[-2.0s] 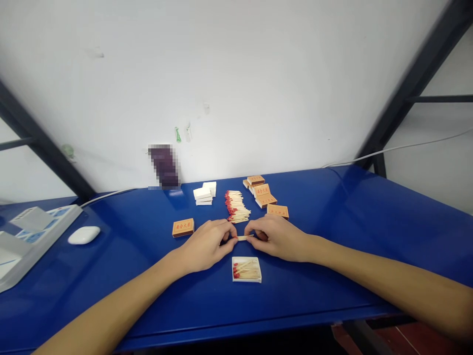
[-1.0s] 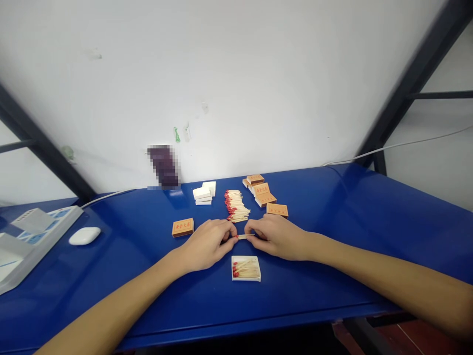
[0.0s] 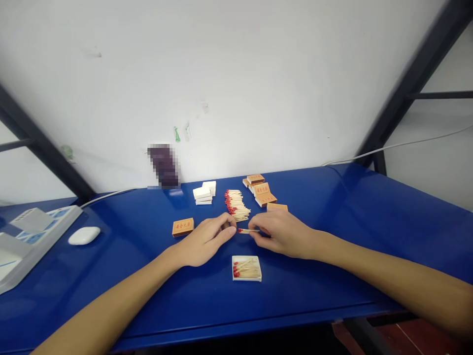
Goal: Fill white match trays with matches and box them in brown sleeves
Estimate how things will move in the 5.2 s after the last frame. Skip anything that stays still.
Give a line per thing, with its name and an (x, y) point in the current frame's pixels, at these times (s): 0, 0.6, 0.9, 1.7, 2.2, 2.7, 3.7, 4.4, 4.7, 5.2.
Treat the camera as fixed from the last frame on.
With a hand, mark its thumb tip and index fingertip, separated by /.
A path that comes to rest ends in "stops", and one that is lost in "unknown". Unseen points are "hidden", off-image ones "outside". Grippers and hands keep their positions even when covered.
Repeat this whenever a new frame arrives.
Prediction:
small bunch of red-tipped matches: (248, 231) (247, 261) hidden hidden hidden hidden hidden hidden hidden hidden
left hand: (236, 228)/(235, 235) (240, 289)/(232, 261) (242, 290)/(229, 261) (241, 283)/(229, 260) (244, 283)/(229, 261) (245, 283)/(228, 260) (246, 282)/(230, 261) (225, 226)/(233, 222) (229, 230)/(234, 222) (231, 232)/(236, 225)
right hand: (252, 233)/(256, 239) (254, 268)/(259, 270) (257, 268)/(255, 270) (255, 268)/(256, 272) (255, 268)/(259, 272) (253, 266)/(262, 271) (253, 263)/(259, 266) (252, 228)/(242, 223) stops

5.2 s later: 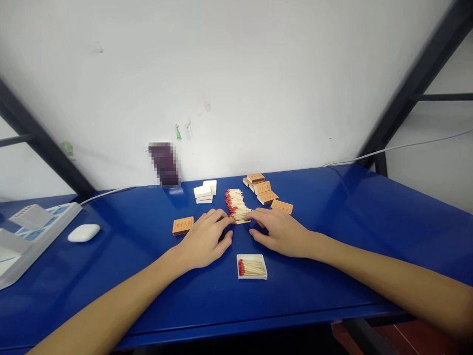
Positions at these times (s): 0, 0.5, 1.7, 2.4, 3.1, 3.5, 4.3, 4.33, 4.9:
small bunch of red-tipped matches: (242, 221) (242, 223) (241, 223) (241, 223) (240, 223) (241, 223) (241, 225) (240, 225) (242, 233)
right hand: (252, 229)/(245, 224) (252, 229)/(243, 222) (252, 230)/(242, 223) (252, 230)/(245, 227) (254, 227)/(246, 225) (254, 227)/(246, 226) (251, 228)/(245, 226) (251, 228)/(245, 226) (250, 231)/(248, 234)

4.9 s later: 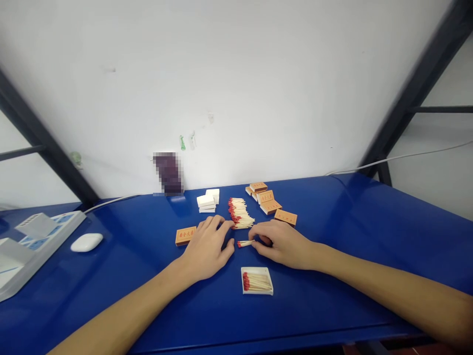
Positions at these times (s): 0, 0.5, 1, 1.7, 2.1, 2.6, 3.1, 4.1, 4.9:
left hand: (232, 239)/(236, 227) (233, 239)/(236, 228) (232, 240)/(236, 229) (232, 240)/(234, 233) (232, 239)/(234, 230) (233, 239)/(234, 231) (233, 240)/(235, 231) (234, 240)/(239, 235) (239, 243)/(243, 241)
right hand: (254, 242)/(253, 245) (254, 244)/(253, 245) (255, 239)/(250, 241) (253, 242)/(242, 235) (254, 243)/(241, 233) (253, 243)/(240, 230) (252, 242)/(240, 231) (254, 241)/(242, 231) (256, 240)/(244, 236)

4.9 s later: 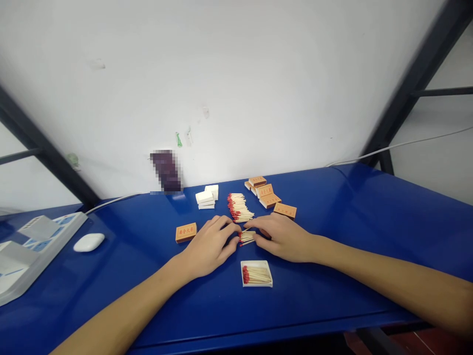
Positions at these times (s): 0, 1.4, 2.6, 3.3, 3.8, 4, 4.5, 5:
left hand: (238, 238)/(242, 235) (243, 244)/(244, 242) stops
right hand: (255, 235)/(243, 230) (251, 240)/(248, 241) (251, 243)/(253, 248) (251, 243)/(250, 246) stops

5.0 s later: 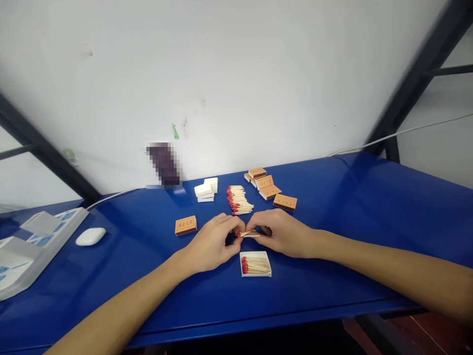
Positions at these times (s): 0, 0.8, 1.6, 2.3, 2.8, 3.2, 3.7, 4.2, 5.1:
white match tray: (255, 263) (255, 263) (260, 264) (259, 263) (253, 255) (251, 251) stops
small bunch of red-tipped matches: (249, 234) (250, 243) (256, 254) hidden hidden hidden hidden hidden hidden
left hand: (239, 238)/(243, 237) (240, 249)/(244, 245) (237, 261)/(246, 254) (241, 255)/(246, 258) (239, 239)/(242, 241) (239, 234)/(241, 239) (237, 228)/(235, 235) (241, 237)/(236, 236) (239, 233)/(236, 236)
right hand: (251, 235)/(248, 238) (251, 247)/(250, 250) (255, 260)/(261, 262) (268, 280)/(262, 263) (267, 261)/(255, 262) (263, 258)/(250, 256) (263, 256)/(247, 256) (266, 256)/(258, 256) (263, 255)/(254, 257)

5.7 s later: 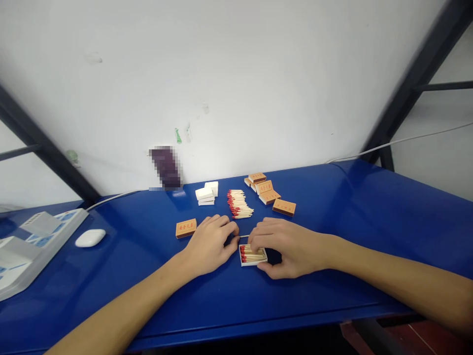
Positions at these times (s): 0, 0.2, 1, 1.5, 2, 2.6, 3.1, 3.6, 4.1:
brown matchbox sleeve: (284, 207) (284, 207) (284, 207) (284, 207) (284, 207) (283, 207) (279, 228) stops
single match: (242, 236) (242, 235) (241, 219) hidden hidden hidden hidden hidden hidden
left hand: (236, 236)/(235, 239) (236, 234)/(234, 239) (233, 225)/(234, 230) (243, 255)/(247, 256) (251, 261)/(252, 254) (250, 267)/(257, 258) (248, 261)/(261, 257) (247, 261)/(251, 260) (245, 256)/(251, 243)
right hand: (262, 265)/(262, 260) (261, 266)/(259, 257) (261, 249)/(270, 250) (266, 243)/(275, 250) (262, 251)/(267, 254) (280, 204)/(290, 206) (282, 233)/(285, 229) stops

